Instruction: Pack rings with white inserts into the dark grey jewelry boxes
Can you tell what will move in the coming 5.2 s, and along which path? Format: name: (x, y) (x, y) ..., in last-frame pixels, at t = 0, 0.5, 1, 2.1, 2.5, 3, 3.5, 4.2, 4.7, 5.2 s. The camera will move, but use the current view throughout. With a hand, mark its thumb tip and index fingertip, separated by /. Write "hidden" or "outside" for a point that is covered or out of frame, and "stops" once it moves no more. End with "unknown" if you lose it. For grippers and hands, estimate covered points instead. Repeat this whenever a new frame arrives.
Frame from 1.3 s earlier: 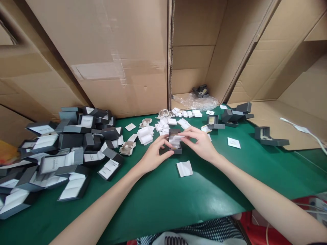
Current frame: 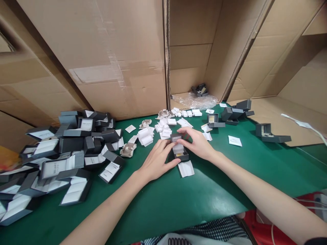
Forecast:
white lid liner: (178, 147) (174, 143) (175, 145) (179, 144) (179, 143) (179, 144) (178, 146) (178, 146) (181, 141) (179, 142)
white ring insert: hidden hidden hidden hidden hidden hidden hidden (161, 135) (160, 132) (155, 127)
left hand: (179, 159)/(179, 144) (176, 156)/(176, 142) (176, 157)/(178, 146) (169, 150)/(169, 136) (166, 144)/(167, 132) (167, 144)/(167, 134) (168, 143)/(167, 134) (168, 137)/(167, 134) (159, 134)/(156, 137) (156, 134)/(150, 133)
right hand: (180, 139)/(179, 132) (187, 138)/(183, 133) (181, 142)/(175, 135) (183, 139)/(178, 135) (184, 137)/(179, 134) (183, 138)/(178, 135) (182, 140)/(177, 136) (182, 140)/(176, 137) (185, 136)/(181, 133) (183, 139)/(180, 130)

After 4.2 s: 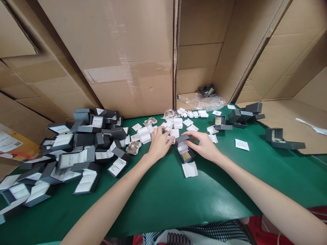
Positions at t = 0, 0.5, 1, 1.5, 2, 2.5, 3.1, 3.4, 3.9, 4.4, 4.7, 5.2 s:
white ring insert: (167, 134) (166, 131) (161, 127) (179, 138) (179, 140) (179, 138) (178, 138) (179, 138) (179, 141) (180, 143) (180, 144) (177, 138)
left hand: (173, 137)/(172, 134) (165, 133)/(162, 136) (162, 133)/(156, 132) (173, 145)/(177, 142) (177, 147)/(180, 131) (175, 147)/(180, 143) (173, 146)/(177, 145) (174, 146)/(178, 146) (178, 148)/(179, 136) (181, 151)/(181, 137) (181, 150)/(181, 139) (175, 141)/(172, 131)
right hand: (187, 141)/(182, 137) (190, 137)/(187, 134) (188, 140)/(186, 131) (185, 149)/(184, 131) (186, 147)/(182, 136) (186, 146)/(182, 141) (199, 136)/(191, 139) (192, 142)/(185, 141) (184, 149)/(180, 136) (185, 149)/(180, 138) (185, 149)/(180, 140) (186, 145)/(182, 136)

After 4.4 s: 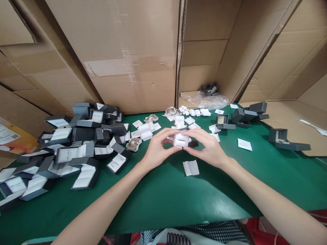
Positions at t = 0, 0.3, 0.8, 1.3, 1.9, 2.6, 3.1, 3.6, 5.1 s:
white ring insert: (181, 140) (182, 141) (179, 135) (181, 139) (182, 142) (185, 142) (184, 148) (182, 140) (182, 144)
left hand: (182, 148)/(183, 134) (182, 148)/(183, 136) (176, 138)/(174, 128) (182, 147)/(181, 130) (183, 149)/(183, 135) (184, 152)/(185, 134) (182, 150)/(190, 139) (184, 151)/(182, 133) (178, 141)/(188, 143)
right hand: (187, 147)/(182, 135) (187, 146)/(182, 137) (188, 143)/(184, 133) (186, 146)/(183, 136) (184, 151)/(183, 139) (188, 149)/(185, 140) (188, 156)/(183, 144) (186, 148)/(183, 139) (185, 152)/(182, 139)

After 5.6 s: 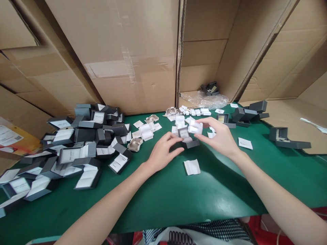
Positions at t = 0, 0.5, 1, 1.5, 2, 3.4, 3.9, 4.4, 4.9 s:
dark grey jewelry box: (188, 138) (189, 144) (183, 139) (182, 139) stops
white ring insert: (195, 127) (197, 137) (184, 147) (189, 140) (184, 144) stops
left hand: (182, 147)/(185, 142) (181, 149)/(183, 150) (182, 152)/(179, 139) (183, 152)/(178, 139) (184, 152)/(179, 139) (183, 152)/(182, 138) stops
right hand: (197, 135)/(196, 124) (200, 145)/(195, 133) (188, 156)/(182, 145) (192, 147)/(187, 138) (187, 150)/(180, 143) (188, 138)/(188, 140) (186, 138)/(186, 139) (186, 138)/(187, 140) (188, 139)/(190, 146)

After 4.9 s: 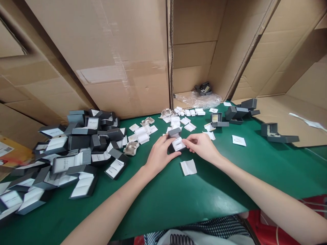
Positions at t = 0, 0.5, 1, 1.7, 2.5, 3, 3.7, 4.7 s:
left hand: (180, 152)/(178, 140) (180, 153)/(177, 141) (181, 151)/(177, 140) (181, 151)/(178, 141) (174, 143)/(179, 140) stops
right hand: (183, 141)/(186, 147) (182, 142)/(185, 149) (183, 144)/(185, 148) (181, 139)/(185, 146) (183, 140)/(181, 142) (180, 143)/(183, 146) (183, 141)/(183, 143) (181, 145)/(178, 146)

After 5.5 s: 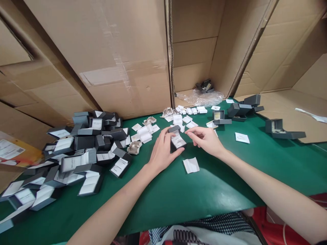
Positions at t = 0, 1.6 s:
dark grey jewelry box: (176, 137) (73, 145)
left hand: (182, 148)/(176, 137) (80, 145)/(74, 137)

